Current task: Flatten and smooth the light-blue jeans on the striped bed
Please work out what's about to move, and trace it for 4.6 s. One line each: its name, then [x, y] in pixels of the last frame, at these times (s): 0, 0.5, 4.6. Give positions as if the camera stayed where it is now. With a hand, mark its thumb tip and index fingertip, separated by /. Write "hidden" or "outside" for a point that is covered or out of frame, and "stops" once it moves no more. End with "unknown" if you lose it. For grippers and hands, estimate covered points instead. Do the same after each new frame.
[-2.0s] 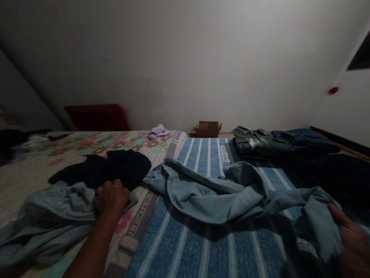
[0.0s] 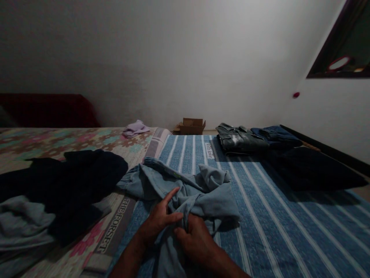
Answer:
light-blue jeans: [188, 197] [179, 200] [205, 225]
right hand: [176, 230]/[169, 224] [185, 189]/[187, 187] outside

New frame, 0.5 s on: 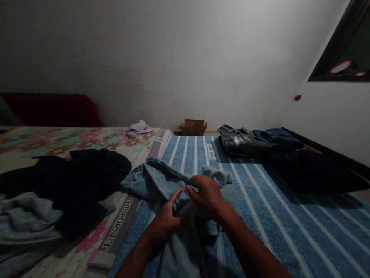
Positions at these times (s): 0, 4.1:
light-blue jeans: [182, 199] [209, 223]
right hand: [189, 189]/[190, 186] outside

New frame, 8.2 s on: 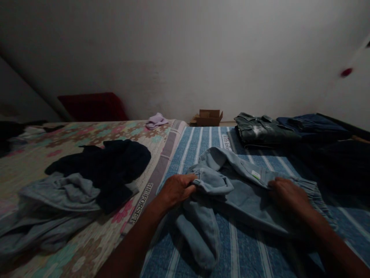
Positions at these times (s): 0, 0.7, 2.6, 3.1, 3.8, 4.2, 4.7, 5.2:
light-blue jeans: [237, 195] [241, 187] [248, 187] [247, 185] stops
dark navy garment: [108, 167] [108, 167] [108, 167] [102, 168] [96, 162] [96, 165] [86, 166] [88, 168]
grey garment: [53, 205] [53, 205] [53, 205] [53, 205] [33, 215] [32, 221] [14, 224] [25, 217]
right hand: [274, 190]/[271, 192] [264, 177]/[263, 175] [233, 211]/[233, 214] [233, 213]/[233, 215] [233, 212]/[233, 215] [234, 213]/[233, 215] [234, 212]/[234, 215] [233, 210]/[233, 214]

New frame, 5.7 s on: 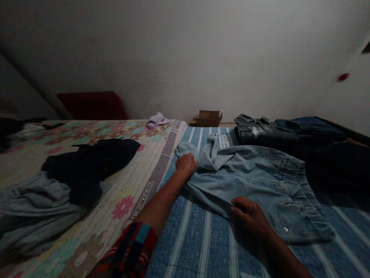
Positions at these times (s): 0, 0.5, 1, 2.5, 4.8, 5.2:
light-blue jeans: [246, 182] [245, 182] [241, 186] [241, 186] [237, 188] [237, 189]
left hand: [195, 160]/[192, 161] [181, 151]/[178, 146] [138, 181]/[131, 174] [158, 150]/[158, 146] [134, 186]/[123, 171] [111, 190]/[112, 182]
right hand: [231, 207]/[231, 210] [232, 207]/[231, 210] [232, 217]/[233, 223] [231, 228]/[236, 233] [231, 231]/[237, 237] [231, 233]/[237, 238]

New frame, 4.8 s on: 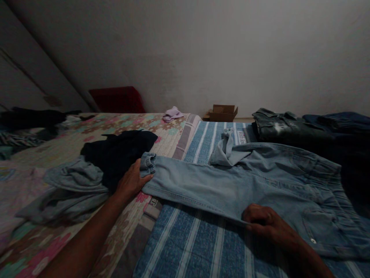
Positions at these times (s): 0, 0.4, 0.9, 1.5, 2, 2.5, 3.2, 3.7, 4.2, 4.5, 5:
left hand: [152, 173]/[142, 159] [133, 175]/[134, 168] [128, 173]/[129, 173] [145, 172]/[147, 163] [188, 194]/[187, 179] [209, 209]/[208, 187] [218, 213]/[216, 189] [217, 211]/[216, 190] [225, 207]/[221, 187] [230, 203]/[223, 182] [227, 199]/[222, 181]
right hand: [247, 227]/[252, 234] [246, 229]/[252, 235] [248, 229]/[252, 236] [244, 229]/[253, 238] [256, 217]/[258, 224] [242, 212]/[238, 214] [241, 211]/[239, 217] [242, 210]/[239, 216] [241, 211]/[238, 215] [241, 211]/[238, 215] [296, 194]/[294, 193]

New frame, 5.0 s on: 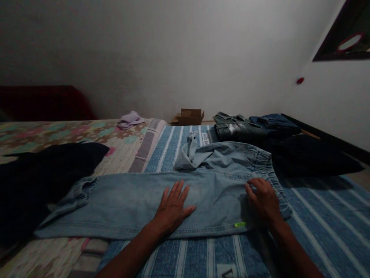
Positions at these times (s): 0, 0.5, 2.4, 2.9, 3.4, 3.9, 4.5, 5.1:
right hand: [247, 186]/[246, 185] [268, 176]/[275, 179] [272, 183]/[284, 181] [276, 188]/[285, 183] [276, 189]/[282, 187] [257, 199]/[257, 190] [225, 217]/[222, 207] [274, 183]/[284, 181]

